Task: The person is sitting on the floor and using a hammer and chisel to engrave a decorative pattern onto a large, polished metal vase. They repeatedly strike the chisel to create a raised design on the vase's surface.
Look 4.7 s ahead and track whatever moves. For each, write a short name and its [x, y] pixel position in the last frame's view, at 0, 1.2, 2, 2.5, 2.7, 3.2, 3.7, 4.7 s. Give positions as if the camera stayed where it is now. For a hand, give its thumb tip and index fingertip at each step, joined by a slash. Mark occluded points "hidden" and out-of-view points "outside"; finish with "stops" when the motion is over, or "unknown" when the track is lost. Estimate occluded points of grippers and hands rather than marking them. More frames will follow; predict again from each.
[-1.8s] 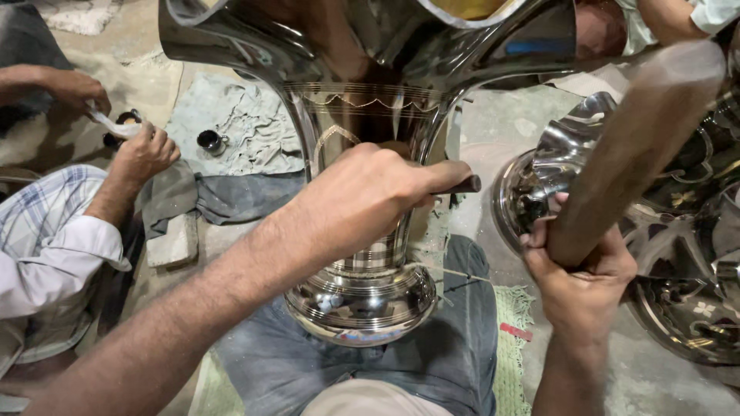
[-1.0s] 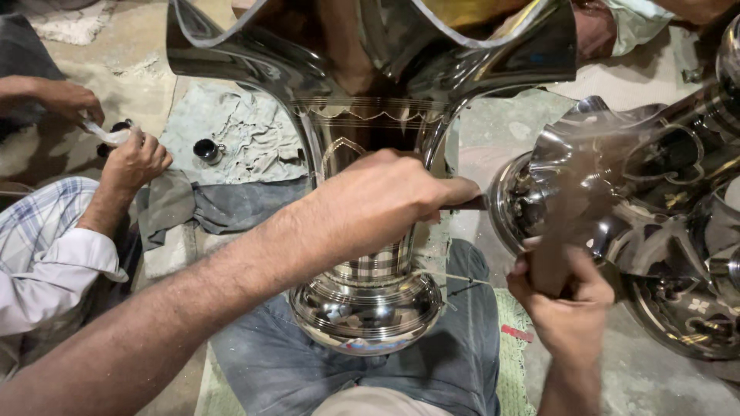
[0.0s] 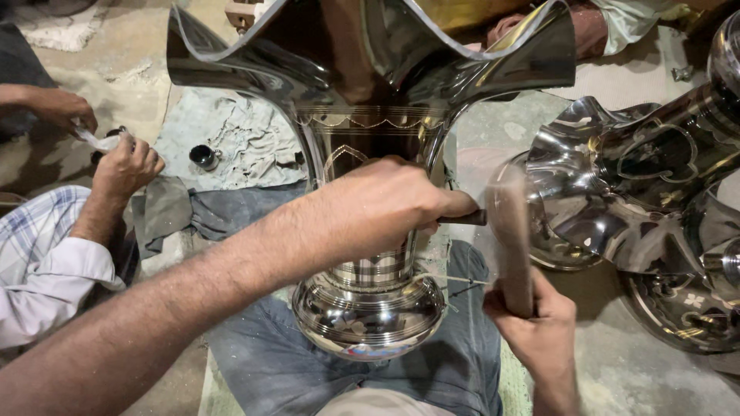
small metal chisel: [465, 218] [458, 229] [460, 153] [479, 195] [469, 207] [477, 190] [472, 214] [460, 230]
wooden mallet stick: [512, 243] [513, 255] [583, 277] [556, 261] [556, 285] [544, 258] [546, 266] [525, 276]
left hand: [429, 220]/[465, 211] [433, 226]/[452, 224] [427, 168]/[472, 149] [459, 202]/[492, 196] [441, 215]/[491, 211] [462, 210]/[525, 197] [465, 209]/[475, 208] [444, 215]/[462, 225]
right hand: [488, 291]/[506, 285] [474, 293]/[493, 292] [472, 290]/[493, 292] [460, 303]/[475, 288] [483, 315]/[484, 301] [473, 297]/[478, 288] [463, 277]/[471, 276] [457, 246]/[470, 246]

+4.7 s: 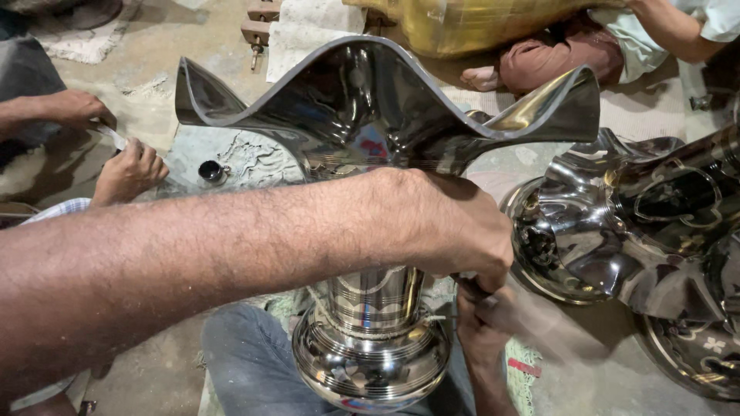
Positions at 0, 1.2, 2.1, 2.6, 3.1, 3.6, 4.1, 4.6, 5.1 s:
small metal chisel: [472, 288] [474, 273] [479, 258] [475, 255] [471, 255] [465, 253] [458, 249] [291, 219] [494, 254]
wooden mallet stick: [538, 326] [521, 296] [522, 288] [607, 313] [534, 281] [621, 303] [547, 274] [540, 362] [578, 337]
left hand: [455, 270]/[474, 281] [436, 264]/[481, 276] [446, 257]/[504, 257] [440, 239]/[499, 244] [431, 248]/[476, 249] [428, 247]/[479, 246] [407, 240]/[479, 235] [324, 230]/[326, 206] [460, 270]/[533, 250]
right hand: [467, 288]/[480, 289] [472, 298]/[478, 306] [480, 313]/[492, 316] [494, 311]/[507, 314] [496, 309]/[508, 317] [496, 314]/[509, 318] [517, 309]/[529, 311] [469, 349]/[481, 347] [486, 354]/[498, 350]

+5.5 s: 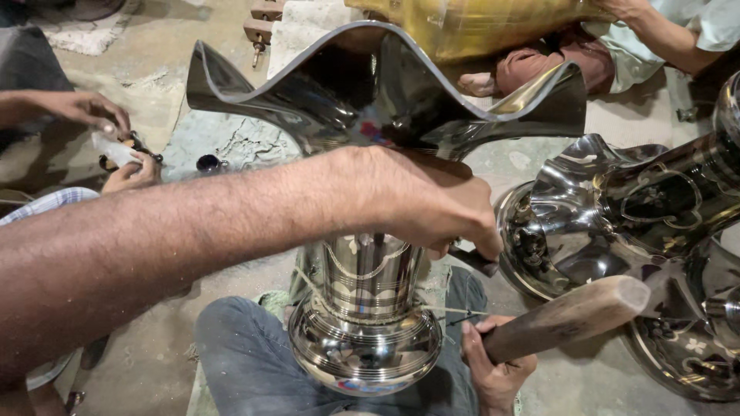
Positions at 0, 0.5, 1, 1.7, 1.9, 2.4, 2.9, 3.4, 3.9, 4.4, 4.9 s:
small metal chisel: [472, 259] [466, 261] [467, 257] [466, 246] [466, 246] [462, 245] [458, 240] [406, 205] [408, 223] [414, 225] [420, 226]
wooden mallet stick: [561, 320] [535, 300] [514, 288] [509, 285] [558, 311] [545, 285] [583, 308] [542, 301] [563, 221] [515, 247] [482, 232]
left hand: [436, 260]/[492, 263] [430, 260]/[486, 265] [434, 252]/[493, 261] [439, 243]/[494, 245] [439, 252]/[492, 245] [429, 233]/[491, 238] [430, 252]/[481, 239] [396, 228]/[407, 186] [412, 234]/[402, 201] [404, 241]/[409, 227] [415, 241]/[410, 223]
right hand: [468, 327]/[483, 328] [466, 308]/[476, 310] [467, 306]/[478, 310] [470, 314]/[480, 311] [471, 315]/[480, 311] [478, 308]/[491, 311] [481, 305]/[494, 308] [446, 287]/[459, 272] [601, 308]/[636, 245] [621, 300]/[615, 228] [610, 277]/[593, 216]

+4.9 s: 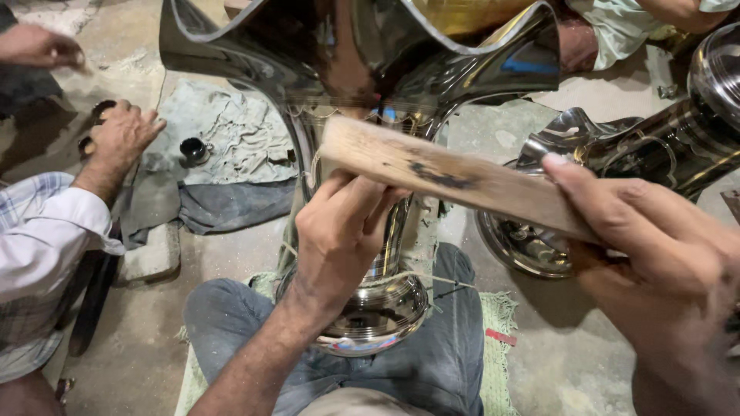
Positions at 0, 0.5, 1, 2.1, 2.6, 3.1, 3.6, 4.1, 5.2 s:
small metal chisel: [403, 176] [409, 178] [432, 173] [456, 177] [262, 234] [269, 265] [277, 239] [323, 215] [486, 272]
wooden mallet stick: [462, 180] [486, 169] [559, 152] [555, 202] [543, 266] [533, 327] [572, 321] [555, 332] [535, 338]
left hand: [399, 192]/[394, 172] [402, 188]/[404, 157] [420, 196]/[428, 165] [437, 199]/[454, 163] [285, 248]/[280, 226] [282, 278]/[282, 260] [290, 254]/[294, 233] [326, 246]/[334, 212] [464, 269]/[500, 280]
right hand: [581, 216]/[563, 153] [581, 225]/[557, 163] [587, 227]/[610, 162] [600, 267]/[609, 218] [505, 310]/[519, 295] [510, 344]/[510, 330] [529, 365]/[544, 333] [500, 392]/[514, 359] [483, 390]/[474, 370]

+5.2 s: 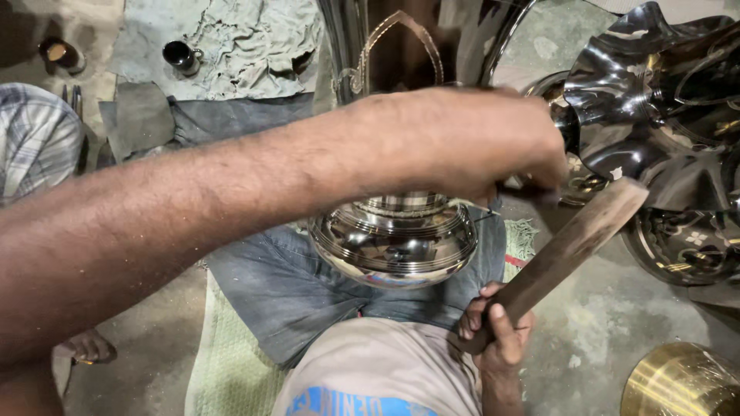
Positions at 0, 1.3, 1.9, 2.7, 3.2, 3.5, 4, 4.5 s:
small metal chisel: [526, 191] [513, 213] [499, 226] [489, 240] [493, 233] [494, 230] [499, 220] [508, 212]
wooden mallet stick: [555, 261] [541, 265] [529, 266] [522, 288] [518, 267] [544, 297] [536, 279] [540, 263]
left hand: [500, 187]/[542, 199] [481, 212]/[556, 219] [487, 221]/[471, 214] [465, 225]/[467, 229] [461, 214]/[477, 222] [462, 210]/[474, 218] [465, 210]/[488, 212] [471, 201]/[507, 210]
right hand: [497, 309]/[487, 291] [474, 309]/[473, 302] [447, 297]/[450, 291] [448, 294]/[462, 280] [441, 293]/[448, 291] [453, 291]/[465, 292] [458, 292]/[467, 294] [475, 295]/[485, 295]

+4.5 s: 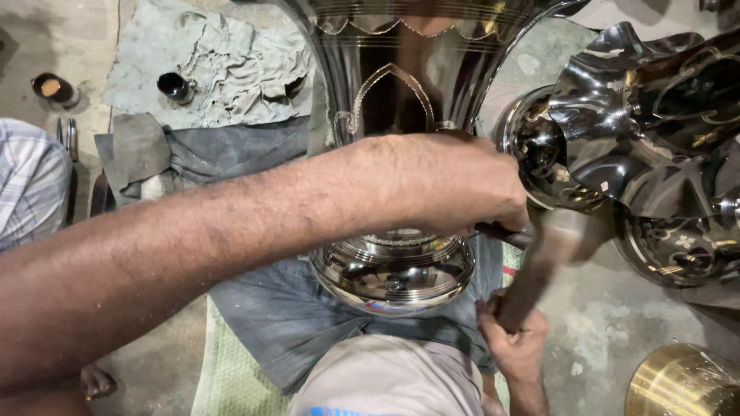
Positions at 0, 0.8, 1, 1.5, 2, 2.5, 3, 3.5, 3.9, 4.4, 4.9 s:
small metal chisel: [502, 233] [506, 222] [506, 226] [501, 219] [500, 214] [493, 211] [491, 210] [486, 209] [476, 195] [483, 239] [476, 258]
wooden mallet stick: [535, 275] [589, 265] [558, 254] [576, 263] [624, 258] [566, 222] [648, 265] [571, 215] [590, 234] [555, 295] [561, 304]
left hand: [466, 224]/[501, 231] [481, 205]/[520, 211] [480, 207]/[510, 216] [471, 205]/[503, 205] [472, 204]/[505, 200] [461, 198]/[507, 195] [459, 201]/[504, 192] [454, 208]/[496, 197] [459, 215]/[495, 192] [471, 231]/[508, 239] [471, 235]/[491, 248]
right hand: [475, 308]/[484, 309] [495, 302]/[511, 302] [492, 298]/[500, 294] [502, 293]/[517, 291] [534, 279]/[554, 281] [528, 276]/[540, 270] [545, 272]/[569, 270] [536, 273]/[550, 262] [543, 278]/[559, 275] [466, 300]/[477, 299] [500, 301]/[511, 302]

